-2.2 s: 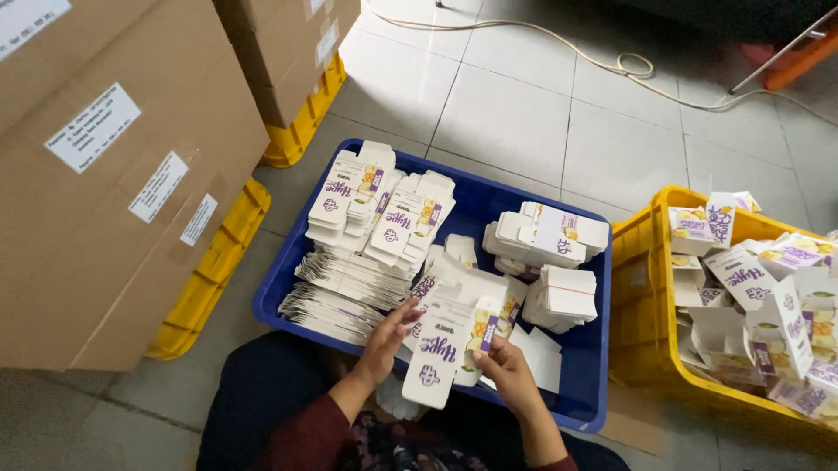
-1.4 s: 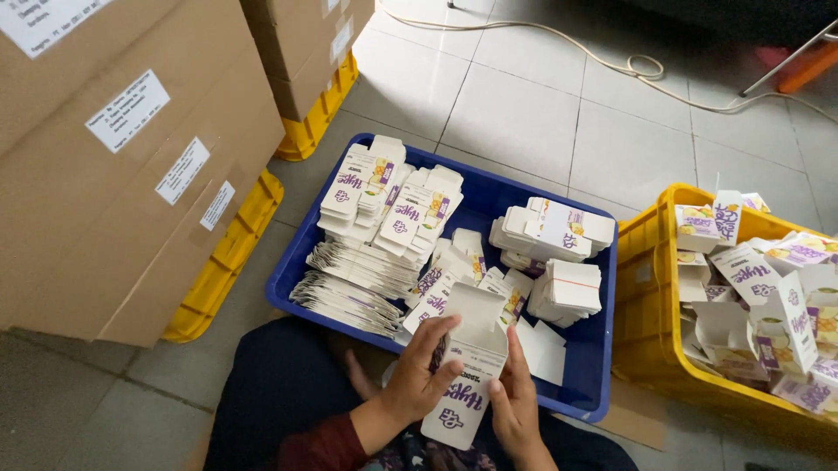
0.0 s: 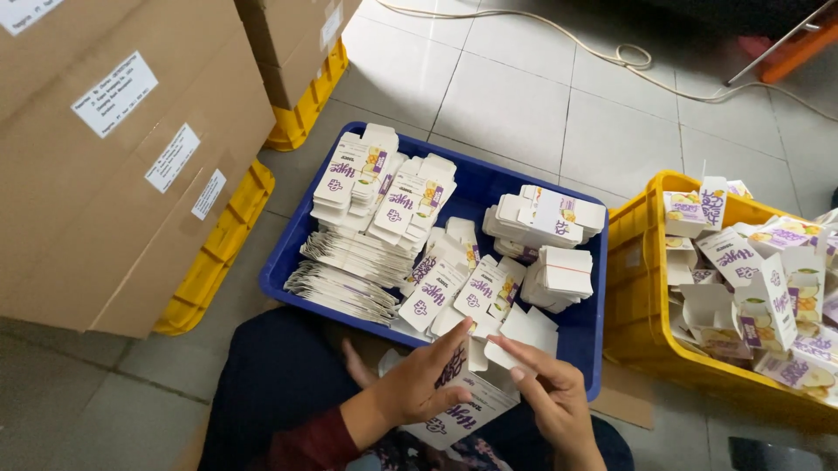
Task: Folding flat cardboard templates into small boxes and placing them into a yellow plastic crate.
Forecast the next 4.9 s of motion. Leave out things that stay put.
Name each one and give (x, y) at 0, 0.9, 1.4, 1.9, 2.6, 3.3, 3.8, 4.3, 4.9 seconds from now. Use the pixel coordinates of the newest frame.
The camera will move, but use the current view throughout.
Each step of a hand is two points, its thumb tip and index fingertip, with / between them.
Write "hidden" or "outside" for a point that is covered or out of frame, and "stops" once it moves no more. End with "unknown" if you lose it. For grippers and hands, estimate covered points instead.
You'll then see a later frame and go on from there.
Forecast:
white and purple Hype carton: (461, 390) (457, 395) (454, 397) (441, 357) (422, 289) (413, 278) (415, 278) (439, 305) (466, 348)
white cardboard insert: hidden hidden hidden hidden (526, 328) (517, 318) (503, 324) (534, 332) (544, 352)
left hand: (470, 394)/(467, 317) (460, 382)/(465, 322) (465, 384)/(476, 332) (418, 319)/(423, 306) (445, 322)/(416, 284) (439, 303)/(407, 273) (440, 306)/(408, 274) (459, 337)/(434, 294) (458, 379)/(454, 328)
right hand: (511, 377)/(499, 344) (482, 386)/(474, 357) (478, 385)/(464, 362) (461, 382)/(455, 350) (534, 314)/(541, 302) (485, 349)/(490, 315) (504, 319)/(513, 324) (530, 341)/(530, 298) (540, 366)/(539, 332)

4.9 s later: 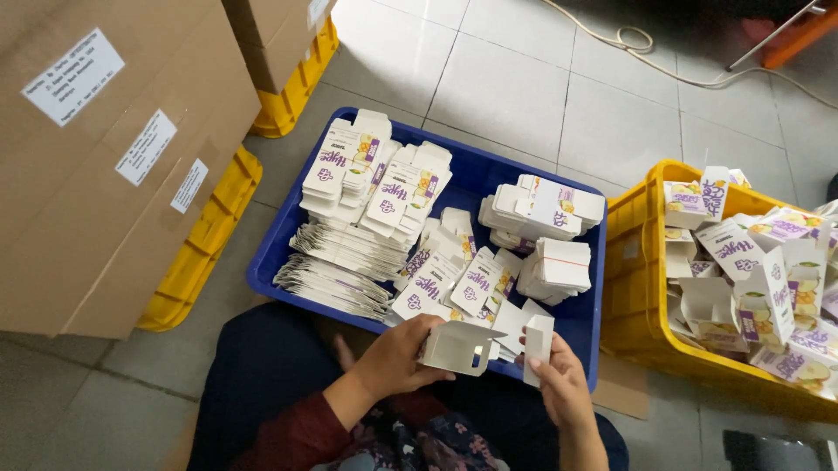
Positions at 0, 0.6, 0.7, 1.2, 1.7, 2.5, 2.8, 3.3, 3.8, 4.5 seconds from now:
white and purple Hype carton: (458, 348) (467, 355) (472, 368) (474, 364) (477, 360) (456, 347) (457, 351) (453, 353) (452, 347) (448, 342)
white cardboard insert: (538, 348) (523, 373) (521, 386) (517, 380) (519, 375) (513, 372) (496, 366) (482, 363) (470, 357) (458, 351)
left hand: (450, 380)/(446, 327) (455, 404)/(465, 330) (453, 419)/(476, 341) (453, 413)/(470, 353) (459, 406)/(473, 347) (451, 363)/(454, 325) (449, 364)/(455, 328) (445, 365)/(454, 331) (450, 377)/(451, 329) (448, 380)/(445, 328)
right hand: (534, 362)/(533, 327) (539, 360)/(527, 329) (533, 360)/(509, 348) (503, 405)/(506, 358) (498, 387)/(502, 351) (515, 408)/(524, 366) (503, 396)/(513, 355) (497, 392)/(501, 349) (481, 382)/(477, 357) (472, 376)/(465, 352)

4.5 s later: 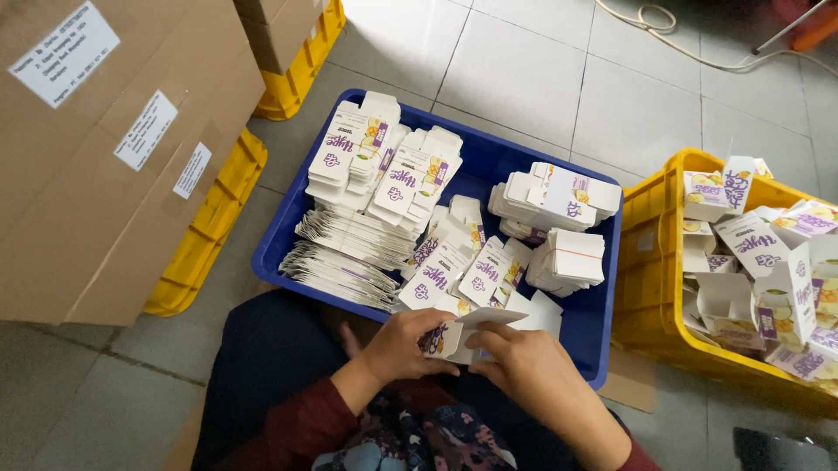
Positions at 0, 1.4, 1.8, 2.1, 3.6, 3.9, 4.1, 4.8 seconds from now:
white and purple Hype carton: (458, 336) (470, 343) (477, 342) (466, 340) hidden hidden hidden hidden
white and purple Hype carton: (432, 277) (432, 277) (432, 277) (432, 277) (432, 277) (432, 277) (432, 277) (456, 277)
left hand: (457, 374)/(455, 321) (456, 339)/(457, 328) (458, 336)/(462, 326) (465, 348)/(456, 318) (438, 316)/(420, 257) stops
right hand: (482, 371)/(475, 347) (488, 372)/(494, 356) (503, 361)/(502, 348) (492, 352)/(504, 344) unknown

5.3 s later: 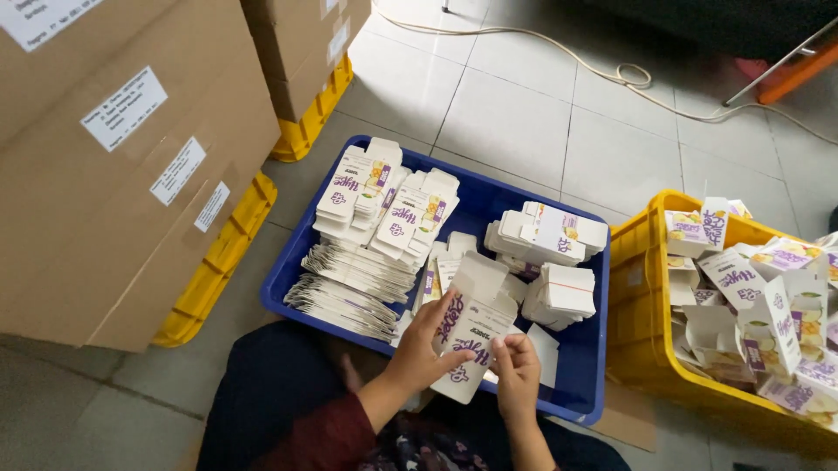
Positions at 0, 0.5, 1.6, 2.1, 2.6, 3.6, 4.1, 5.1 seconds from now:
white and purple Hype carton: (474, 327) (463, 363) (463, 394) (463, 400) (460, 406) (463, 408) (460, 406) (483, 361)
left hand: (468, 356)/(454, 291) (451, 388)/(449, 305) (451, 409)/(465, 331) (456, 414)/(469, 339) (463, 412)/(472, 335) (466, 406)/(472, 355) (465, 403)/(469, 353) (444, 393)/(449, 319)
right hand: (498, 345)/(499, 347) (481, 376)/(495, 325) (507, 360)/(497, 339) (509, 367)/(503, 355) (487, 386)/(491, 364) (486, 381)/(503, 373) (477, 379)/(485, 366) (467, 390)/(487, 343)

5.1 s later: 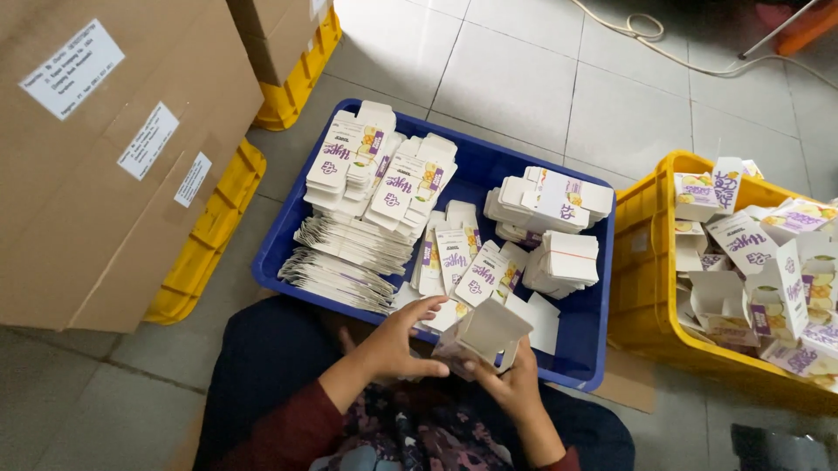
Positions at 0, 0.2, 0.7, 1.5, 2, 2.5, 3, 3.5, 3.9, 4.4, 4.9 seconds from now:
white and purple Hype carton: (482, 339) (473, 308) (435, 282) (438, 282) (443, 302) (439, 302) (440, 306) (440, 311) (442, 308) (446, 302) (444, 309)
white cardboard insert: hidden hidden (516, 321) (523, 309) (496, 334) (485, 309) (467, 310) (454, 316) hidden hidden hidden
left hand: (442, 372)/(447, 297) (464, 347)/(457, 309) (438, 309)/(420, 276) (439, 311)/(420, 277) (428, 314)/(428, 283) (434, 318)/(429, 284) (431, 319)/(430, 287) (436, 325)/(432, 293) (434, 331)/(434, 294) (436, 336)/(434, 292) (438, 325)/(433, 292)
right hand: (465, 368)/(486, 321) (484, 342)/(497, 292) (514, 347)/(529, 295) (514, 324)/(536, 296) (498, 355)/(508, 318) (492, 332)/(498, 307) (487, 337)/(477, 312) (461, 335)/(445, 303) (457, 332)/(448, 314) (464, 325)/(455, 298) (463, 314)/(473, 317)

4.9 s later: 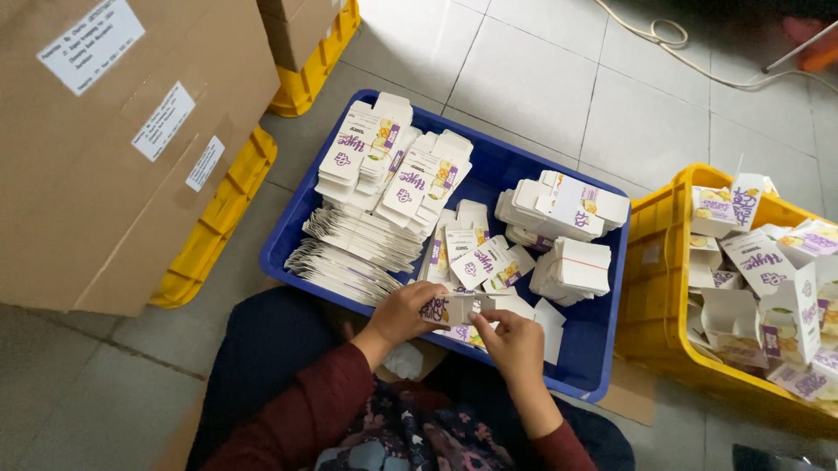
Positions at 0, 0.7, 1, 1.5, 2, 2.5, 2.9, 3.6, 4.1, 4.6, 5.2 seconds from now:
white and purple Hype carton: (454, 310) (451, 313) (452, 306) (457, 297) (457, 314) (457, 313) (456, 299) (745, 303) (745, 295) (731, 270) (731, 270)
right hand: (475, 318)/(484, 321) (478, 320)/(478, 318) (481, 311)/(492, 308) (457, 354)/(466, 305) (468, 324)/(480, 324) (473, 318)/(479, 323) (451, 358)/(484, 296) (719, 340)/(759, 337) (722, 321)/(798, 322) (737, 292)/(762, 304) (531, 289)/(540, 285)

